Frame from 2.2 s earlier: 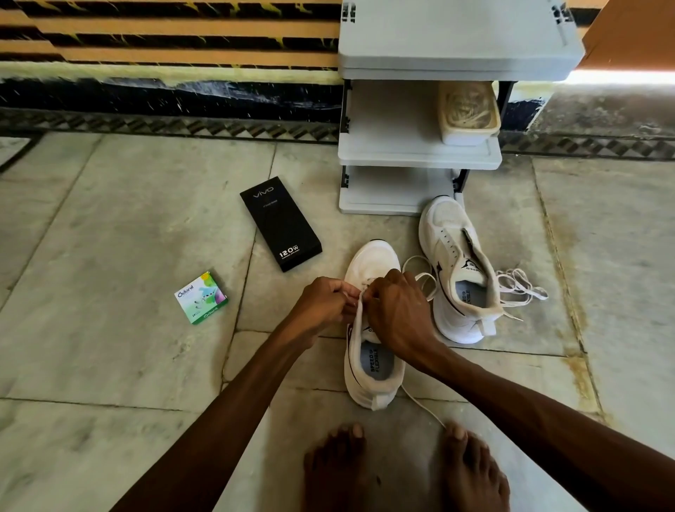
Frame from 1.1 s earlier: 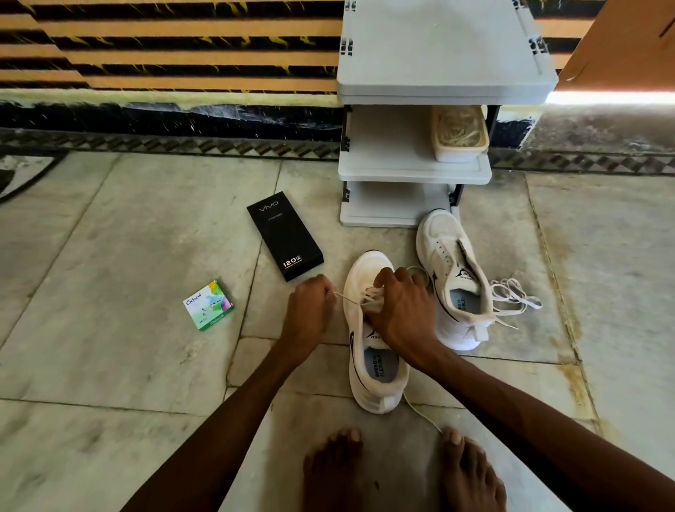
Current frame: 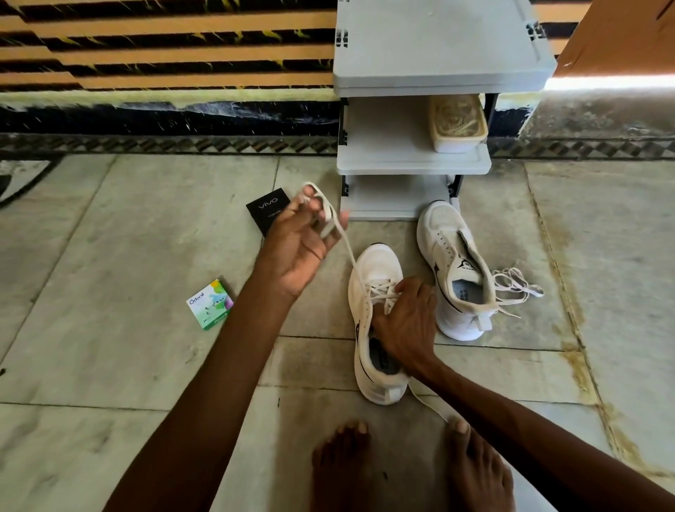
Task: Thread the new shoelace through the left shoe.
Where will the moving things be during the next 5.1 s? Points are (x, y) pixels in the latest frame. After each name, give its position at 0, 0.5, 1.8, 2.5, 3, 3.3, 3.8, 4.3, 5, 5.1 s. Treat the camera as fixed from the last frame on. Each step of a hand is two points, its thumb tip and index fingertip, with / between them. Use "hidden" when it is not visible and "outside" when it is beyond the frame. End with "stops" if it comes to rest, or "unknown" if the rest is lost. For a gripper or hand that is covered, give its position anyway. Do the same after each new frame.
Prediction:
white sneaker: (374, 322) (374, 322) (372, 307) stops
white shoelace: (356, 269) (368, 289) (375, 277) (383, 279) (384, 278) (383, 275) (384, 279) (389, 271) (381, 278) (383, 278)
left hand: (324, 202)/(315, 195) (348, 280)/(354, 296) (361, 280)/(366, 278) (375, 264)/(372, 267) (376, 273)/(375, 277) (385, 284)/(386, 285) (390, 284)/(386, 286) (378, 286)/(380, 292) (381, 277)/(375, 268) (376, 278)/(375, 265)
right hand: (375, 305)/(398, 290) (373, 301)/(400, 290) (389, 286)/(393, 290) (386, 287)/(387, 285) (386, 288)/(383, 281) (393, 284)/(383, 281) (387, 284)/(388, 283) (409, 243)/(401, 244) (389, 281)/(391, 273) (389, 280)/(389, 275)

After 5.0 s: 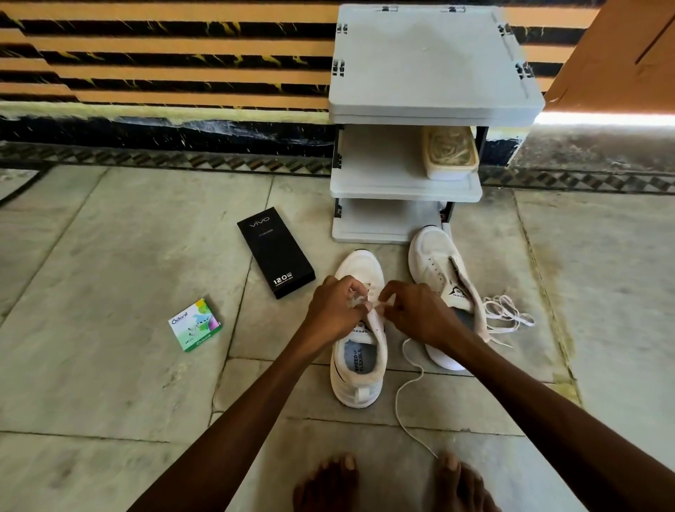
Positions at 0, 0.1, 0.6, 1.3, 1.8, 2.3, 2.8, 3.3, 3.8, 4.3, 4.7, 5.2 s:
white shoelace: (372, 303) (374, 303) (386, 304) (385, 314) (371, 304) (374, 305) (370, 299) (367, 299) (367, 300) (371, 300) (371, 292) (386, 276)
left hand: (372, 303)/(366, 293) (367, 303)/(366, 289) (370, 313)/(364, 288) (355, 303)/(350, 286) (357, 303)/(351, 285) (358, 304)/(351, 286) (350, 303)/(343, 283) (351, 301)/(345, 285) (350, 302)/(346, 287) (357, 305)/(351, 282) (361, 297)/(365, 279) (360, 243)/(364, 246)
right hand: (380, 307)/(382, 298) (380, 306)/(380, 300) (409, 225)/(399, 231) (407, 313)/(408, 329) (375, 294)/(384, 285) (386, 299)/(381, 293) (387, 317)/(381, 292) (386, 306)/(381, 303) (378, 307)/(387, 310) (382, 295)/(380, 287) (387, 295)/(377, 288) (401, 303)/(402, 306)

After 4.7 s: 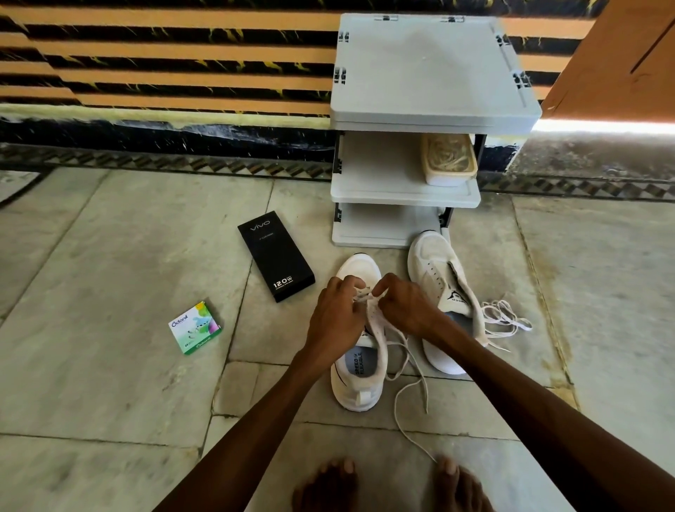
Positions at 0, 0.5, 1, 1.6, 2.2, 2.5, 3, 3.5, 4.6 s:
white shoelace: (370, 297) (386, 280) (388, 289) (379, 300) (367, 307) (361, 309) (350, 304) stops
left hand: (360, 301)/(364, 283) (360, 248)/(364, 251) (374, 257)/(379, 256) (358, 289)/(360, 277) (361, 283)/(363, 268) (361, 310)/(344, 305) (338, 306)/(343, 305) (339, 305)/(343, 302) (347, 306)/(345, 309)
right hand: (386, 300)/(376, 293) (400, 307)/(401, 310) (395, 268)/(391, 269) (401, 281)/(394, 274) (368, 305)/(368, 304) (369, 309)/(370, 309) (351, 305)/(358, 304) (353, 305)/(362, 300) (353, 311)/(357, 310)

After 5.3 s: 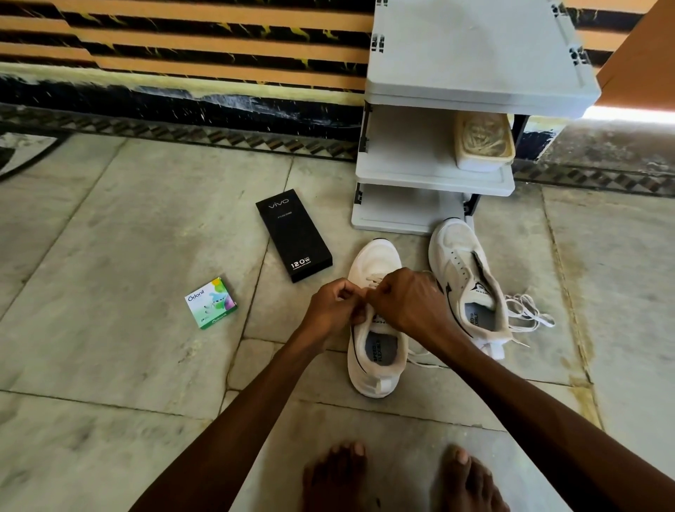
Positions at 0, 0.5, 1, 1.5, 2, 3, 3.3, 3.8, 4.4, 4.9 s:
white shoelace: (371, 287) (363, 287) (371, 290) (370, 282) (361, 291) (369, 295) (375, 290) (381, 292) stops
left hand: (361, 292)/(365, 296) (320, 270)/(320, 268) (352, 304)/(353, 308) (360, 241)/(368, 230) (349, 300)/(355, 310) (341, 280)/(348, 286) (348, 276)/(368, 276) (374, 294)/(375, 303) (382, 296)/(386, 291) (388, 296)/(375, 283)
right hand: (367, 287)/(382, 298) (366, 310)/(376, 312) (371, 306)/(375, 316) (372, 307)/(375, 316) (371, 309)/(373, 313) (381, 317)/(394, 302) (396, 307)/(402, 312) stops

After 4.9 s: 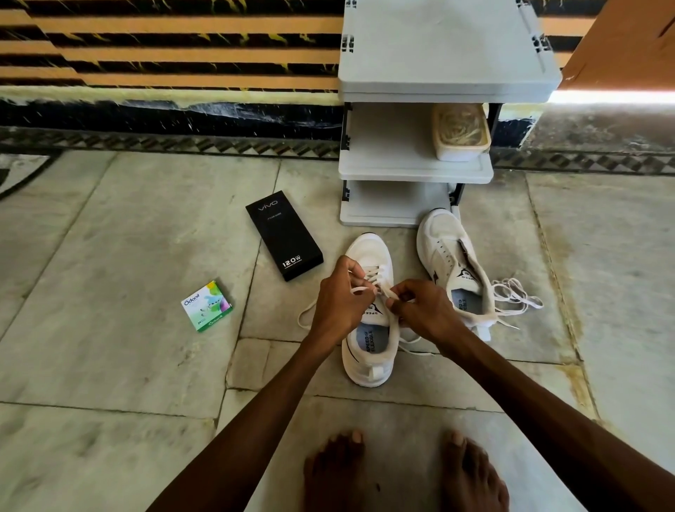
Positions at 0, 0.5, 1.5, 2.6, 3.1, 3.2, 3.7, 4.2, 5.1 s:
white shoelace: (370, 286) (373, 289) (402, 272) (375, 290) (381, 289) (383, 286) (395, 277) (395, 294) (401, 265)
left hand: (375, 287)/(362, 275) (375, 290)/(368, 288) (392, 307)/(363, 262) (370, 310)/(364, 283) (373, 293)/(363, 282) (374, 294)/(362, 280) (370, 295)/(361, 282) (363, 289)/(365, 281) (394, 254)/(392, 253)
right hand: (384, 296)/(387, 300) (385, 296)/(387, 299) (487, 159)/(492, 157) (377, 288)/(404, 309) (384, 278)/(387, 301) (385, 273)/(390, 298) (385, 217)/(397, 251) (421, 282)/(418, 284) (402, 259)/(399, 253)

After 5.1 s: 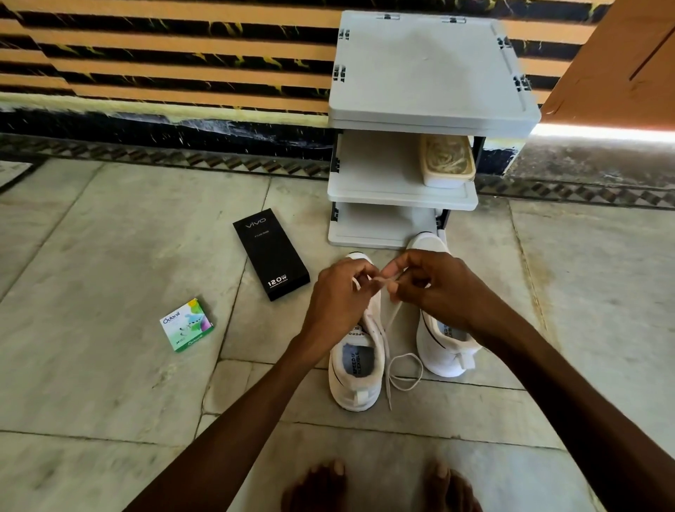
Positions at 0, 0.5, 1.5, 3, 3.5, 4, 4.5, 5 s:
white shoelace: (387, 290) (392, 284) (363, 302) (350, 303) stops
left hand: (380, 278)/(378, 277) (370, 260)/(362, 238) (365, 296)/(361, 297) (341, 315)/(341, 311) (338, 303)/(345, 312) (343, 309)/(343, 312) (345, 316)/(345, 313) (350, 310)/(348, 313)
right hand: (388, 285)/(385, 279) (391, 295)/(390, 306) (371, 304)/(367, 304) (350, 308)/(357, 305) (354, 309)/(357, 314) (353, 314)/(354, 316) (357, 314)/(351, 320) (359, 317)/(356, 320)

